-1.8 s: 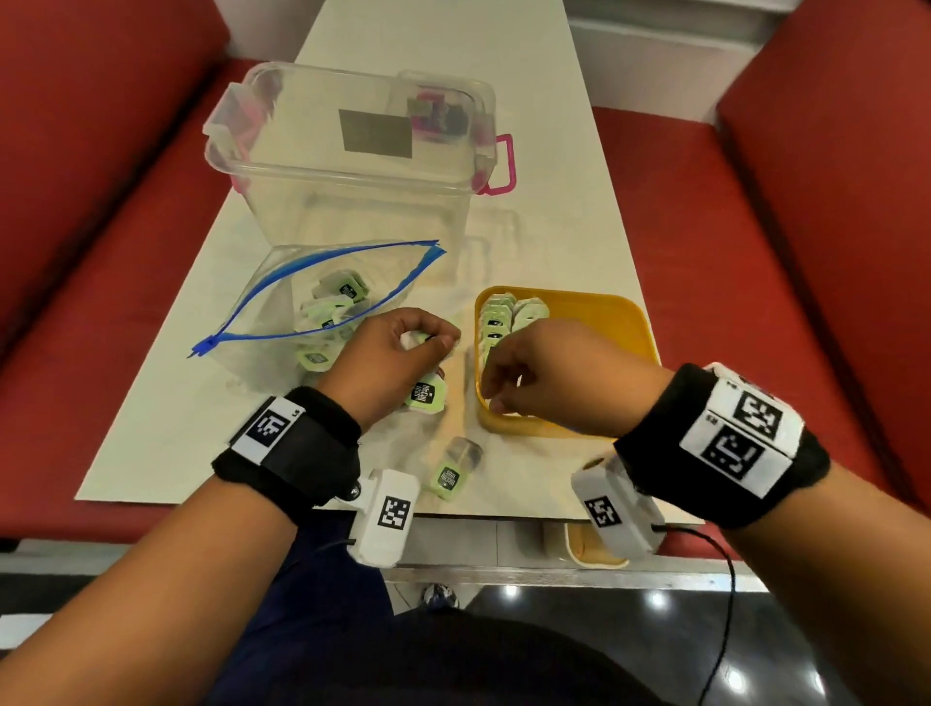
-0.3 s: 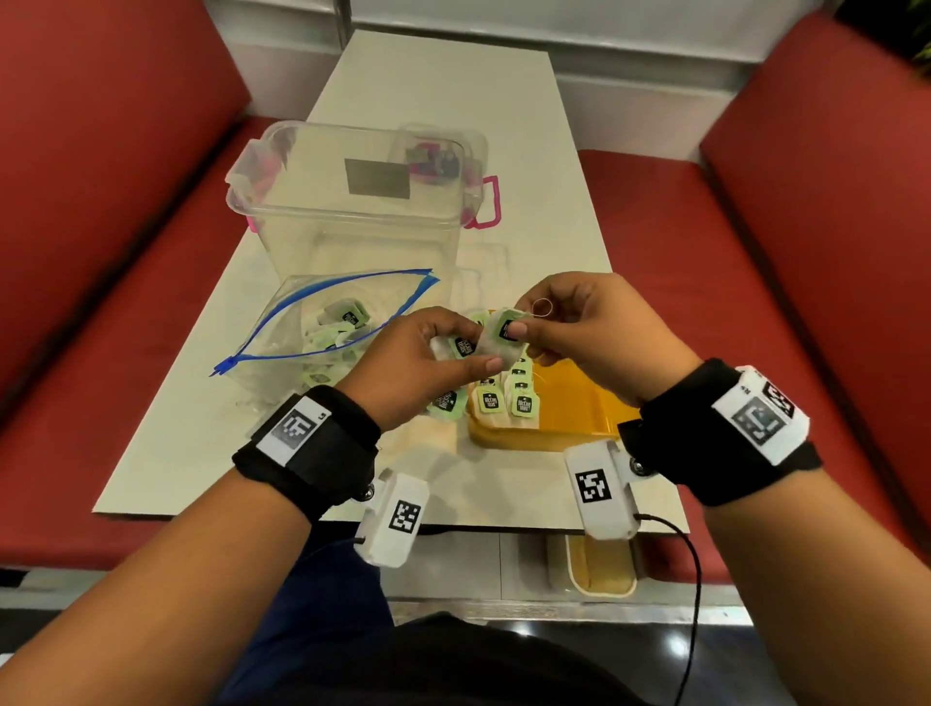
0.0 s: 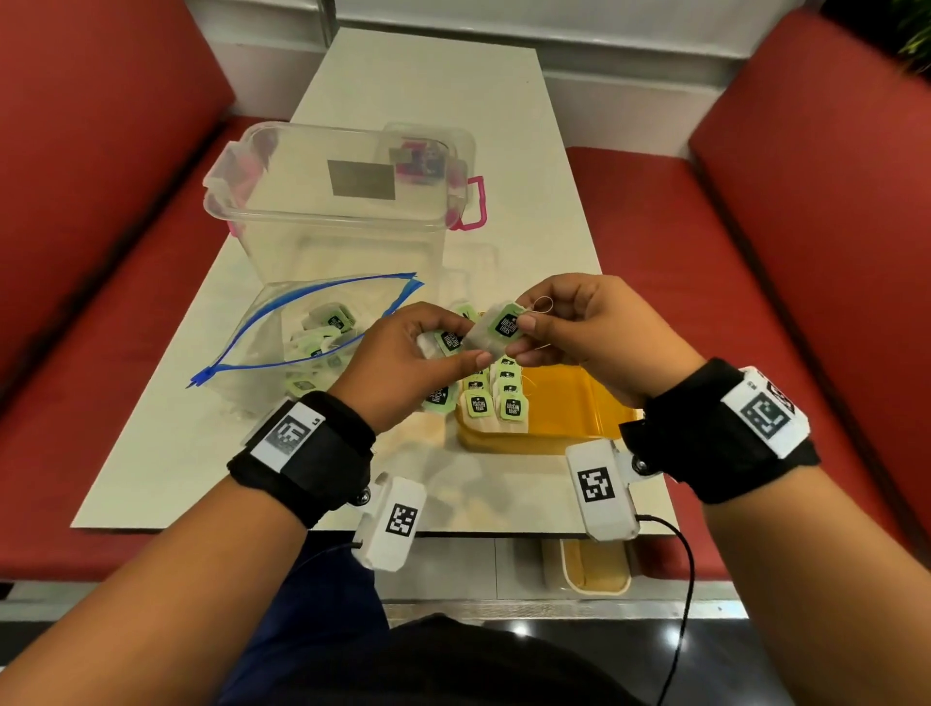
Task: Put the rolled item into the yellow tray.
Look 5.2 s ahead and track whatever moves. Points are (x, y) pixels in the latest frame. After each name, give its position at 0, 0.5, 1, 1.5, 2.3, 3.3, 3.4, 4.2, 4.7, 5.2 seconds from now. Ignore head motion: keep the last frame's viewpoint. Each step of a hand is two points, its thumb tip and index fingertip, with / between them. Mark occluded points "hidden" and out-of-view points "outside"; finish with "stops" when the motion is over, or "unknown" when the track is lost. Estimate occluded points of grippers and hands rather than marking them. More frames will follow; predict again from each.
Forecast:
green-tagged tea bag: (496, 329) (521, 362) (512, 410) (513, 413) (513, 413) (513, 413) hidden hidden hidden hidden
green-tagged tea bag: (439, 396) (434, 410) (420, 415) (421, 413) (482, 332) (508, 372) (512, 398) (518, 411) stops
green-tagged tea bag: (442, 342) (439, 357) (419, 364) (431, 364) (433, 348) (428, 357) (425, 361) (463, 356) (474, 329) (469, 315)
left hand: (487, 353)/(473, 333) (475, 365)/(466, 352) (457, 363)/(451, 356) (428, 340)/(450, 348) (481, 351)/(476, 348) (473, 359)/(464, 349) (469, 361)/(461, 353) (449, 353)/(446, 333) (441, 332)/(464, 325) (463, 315)/(463, 329)
right hand: (522, 321)/(515, 319) (538, 351)/(536, 347) (524, 398)/(523, 395) (518, 362)/(522, 359) (488, 315)/(492, 303) (522, 383)/(532, 377) (524, 411)/(536, 401) (481, 365)/(502, 353) (488, 316)/(499, 319) (473, 302)/(480, 301)

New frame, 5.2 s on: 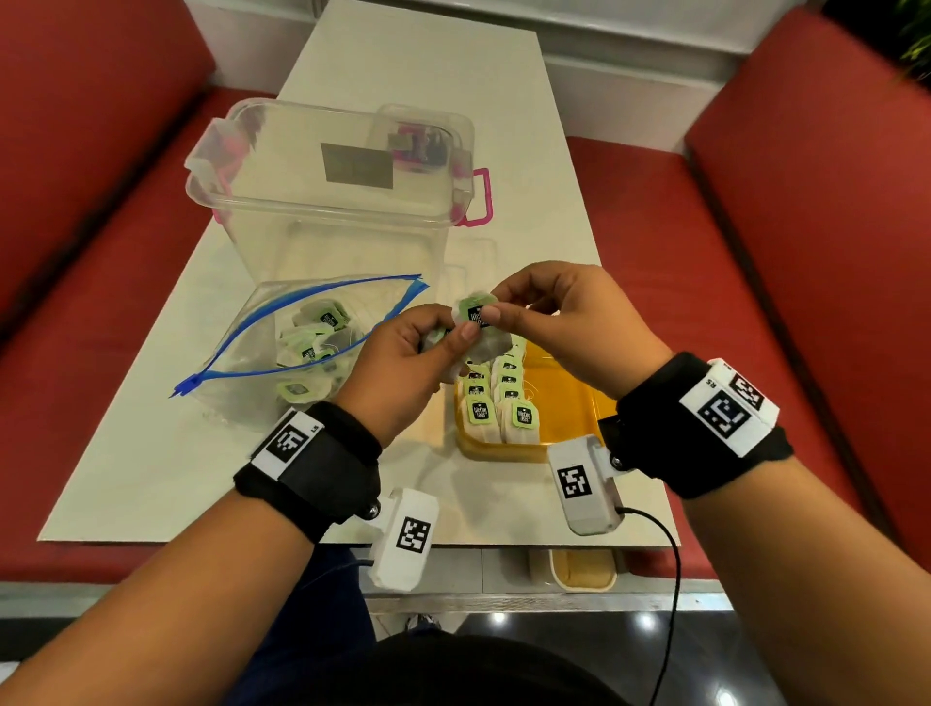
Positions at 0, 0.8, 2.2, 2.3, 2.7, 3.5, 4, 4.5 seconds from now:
green-tagged tea bag: (480, 323) (482, 372) (485, 421) stops
green-tagged tea bag: hidden hidden (496, 354) (507, 355) (550, 336) (539, 349) hidden hidden
green-tagged tea bag: hidden hidden (456, 353) (461, 355) (475, 346) (466, 350) (473, 346) (542, 346)
left hand: (471, 322)/(472, 337) (461, 337)/(462, 342) (496, 373)/(487, 341) (495, 364)/(488, 339) (452, 355)/(467, 346) (445, 361)/(460, 349) (464, 362)/(441, 344) (468, 387)/(451, 369)
right hand: (484, 309)/(490, 307) (498, 380)/(508, 381) (514, 340)/(512, 337) (522, 331)/(520, 329) (567, 323)/(566, 322) (563, 326)/(558, 329) (485, 339)/(493, 335) (558, 328)/(556, 325)

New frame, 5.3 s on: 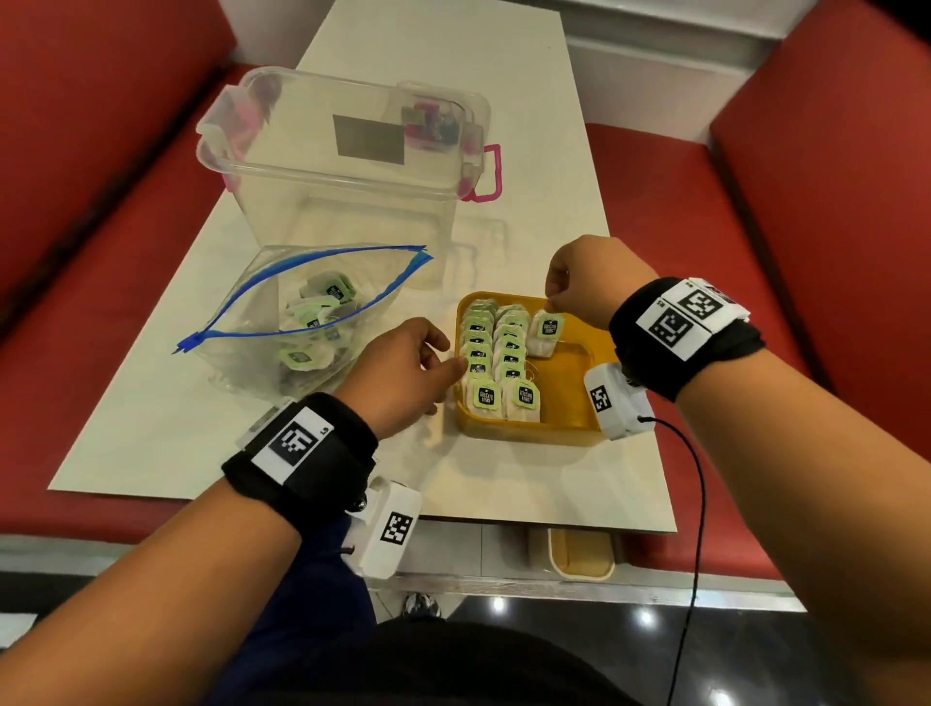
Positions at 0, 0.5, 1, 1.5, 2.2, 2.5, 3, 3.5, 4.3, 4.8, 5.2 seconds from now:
clear zip bag with blue seal: (298, 320) (312, 325) (321, 321) (371, 299) (327, 305) (303, 312) stops
green-tagged tea bag: hidden hidden hidden hidden (296, 272) (380, 278) (510, 271) (541, 284) (531, 284) (562, 340) (546, 340)
green-tagged tea bag: hidden hidden hidden hidden hidden hidden hidden (512, 255) (504, 277) (499, 290) (495, 297)
left hand: (466, 356)/(450, 350) (279, 288)/(293, 285) (247, 327)/(251, 269) (247, 325)/(277, 259) (257, 285)/(273, 235) (364, 286)/(406, 249) (513, 299)/(512, 273) (507, 260)/(524, 218) (548, 314)/(548, 294) (492, 307)/(503, 280) (493, 309)/(484, 274)
right hand: (548, 298)/(553, 294) (347, 267)/(348, 272) (311, 357)/(340, 382) (315, 315)/(331, 306) (307, 279)/(307, 286) (368, 287)/(363, 291) (521, 275)/(539, 263) (560, 276)/(562, 270) (544, 258)/(544, 256) (582, 322)/(573, 321) (568, 313)/(558, 314)

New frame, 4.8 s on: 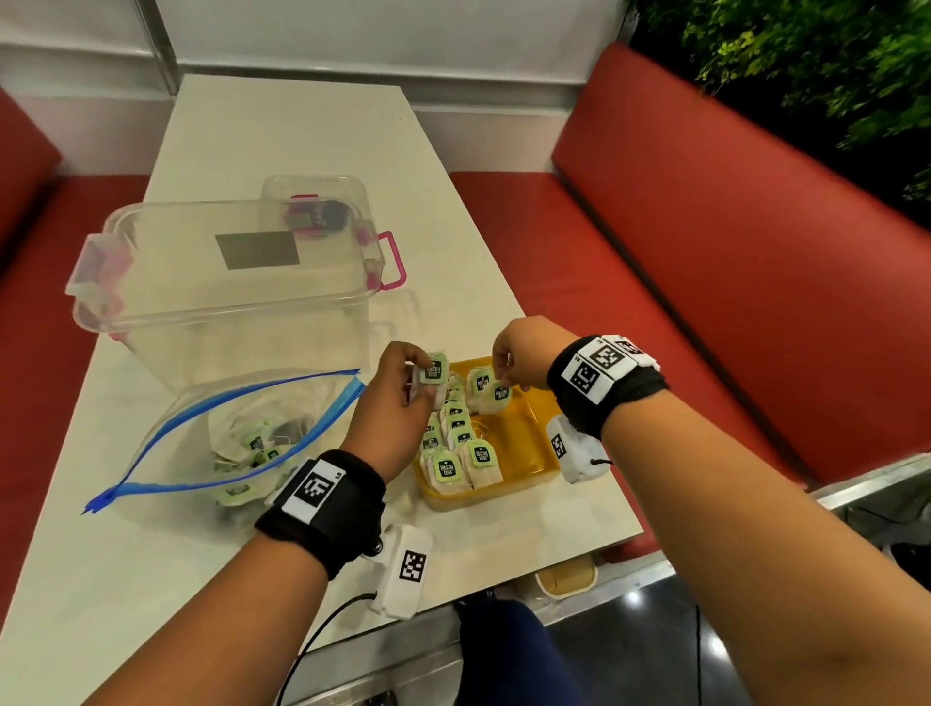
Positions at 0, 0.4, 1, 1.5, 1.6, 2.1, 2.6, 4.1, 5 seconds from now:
clear zip bag with blue seal: (236, 448) (236, 448) (236, 448) (236, 448) (236, 448) (236, 448) (263, 447) (236, 464) (212, 461)
green-tagged tea bag: (432, 371) (430, 378) (472, 378) (490, 413) (485, 411) (476, 410) stops
green-tagged tea bag: hidden hidden hidden hidden hidden hidden hidden (231, 465) (382, 341)
left hand: (429, 387)/(434, 364) (431, 389)/(415, 362) (441, 400)/(427, 373) (413, 438)/(400, 405) (412, 439)/(399, 406) (414, 424)/(407, 419) (209, 461)/(221, 415) (171, 495)/(173, 397) (274, 316)/(316, 334)
right hand: (510, 375)/(502, 375) (495, 369)/(487, 371) (474, 367)/(474, 360) (500, 392)/(488, 395) (495, 389)/(484, 392) (454, 369)/(455, 368) (280, 463)/(269, 467) (230, 471)/(240, 465) (359, 351)/(372, 343)

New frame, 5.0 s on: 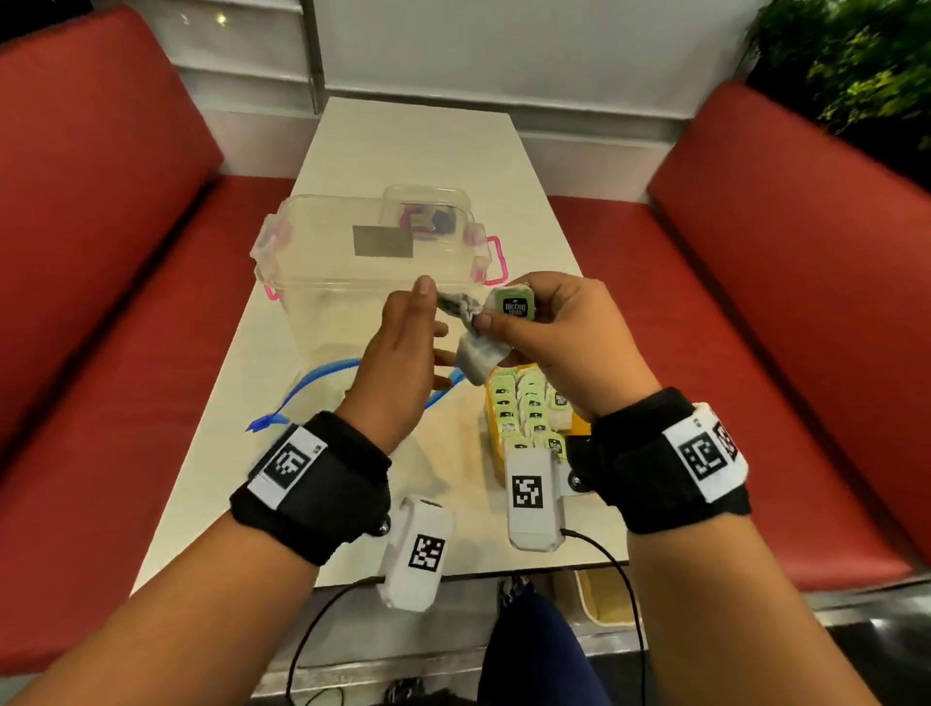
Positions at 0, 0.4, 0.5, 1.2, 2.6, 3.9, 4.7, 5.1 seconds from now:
green-tagged tea bag: (508, 310) (513, 353) (505, 359) (478, 364) (529, 374) (564, 405) stops
green-tagged tea bag: hidden hidden hidden hidden (494, 363) (511, 382) (516, 368) (532, 356)
green-tagged tea bag: hidden hidden hidden hidden hidden (511, 425) (482, 403) (491, 403)
left hand: (423, 281)/(445, 305) (506, 326)/(518, 349) (497, 347)/(520, 355) (476, 355)/(498, 365) (523, 361)/(524, 366) (515, 394)/(538, 384) (497, 361)/(516, 364) (506, 363)/(511, 348)
right hand: (483, 319)/(491, 316) (494, 375)/(505, 363) (494, 392)/(499, 364) (485, 373)/(483, 343) (537, 353)/(536, 351) (528, 369)/(519, 363) (537, 351)/(527, 343) (555, 356)/(553, 352)

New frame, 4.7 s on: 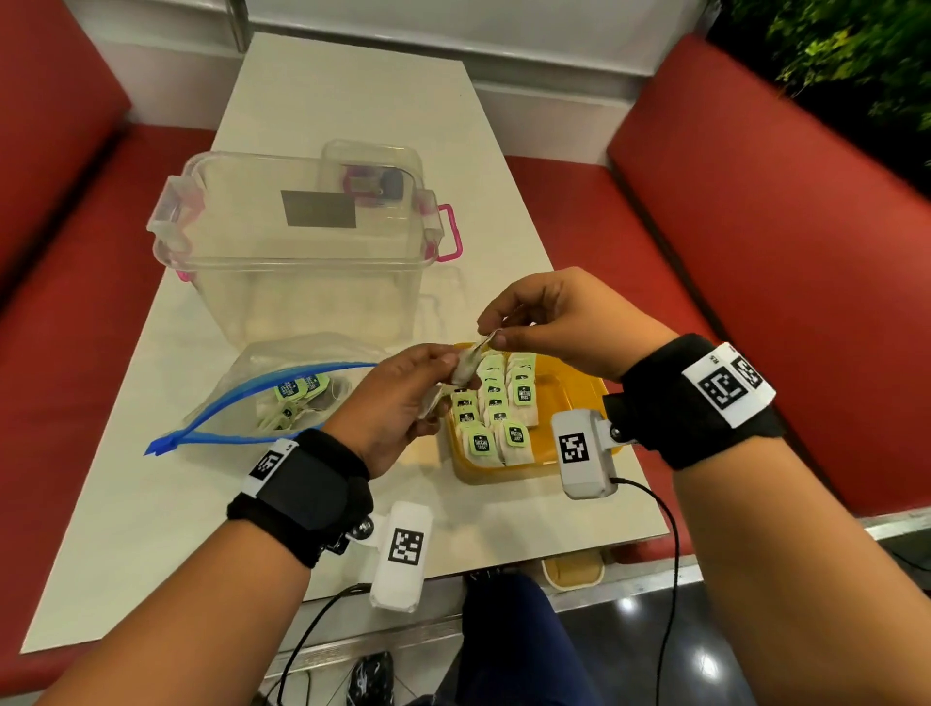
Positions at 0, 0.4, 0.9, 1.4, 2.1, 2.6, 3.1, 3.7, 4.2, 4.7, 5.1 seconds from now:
clear zip bag with blue seal: (276, 400) (276, 400) (276, 400) (276, 400) (276, 400) (276, 400) (276, 400) (276, 400) (276, 400) (296, 418) (287, 417)
green-tagged tea bag: (471, 361) (489, 346) (519, 360) (537, 416) (530, 415) (530, 415) (530, 415) (530, 415) hidden hidden hidden
green-tagged tea bag: (435, 400) (445, 398) (456, 396) (465, 420) (474, 403) (493, 382) (491, 385) (543, 431) (536, 428) hidden hidden
left hand: (450, 352)/(471, 354) (461, 353)/(465, 336) (457, 371)/(468, 353) (461, 405)/(473, 367) (473, 380)/(468, 343) (472, 388)/(468, 365) (472, 382)/(483, 379) (460, 416)/(446, 382) (461, 414)/(446, 383) (351, 418)/(367, 411) (222, 417)/(234, 367)
right hand: (494, 341)/(484, 332) (514, 344)/(513, 339) (540, 344)/(534, 343) (541, 397)/(539, 394) (485, 384)/(494, 380) (513, 363)/(490, 351) (515, 368)/(507, 362) (553, 412)/(536, 414) (540, 398)/(531, 395) (410, 389)/(416, 388) (325, 415)/(336, 421)

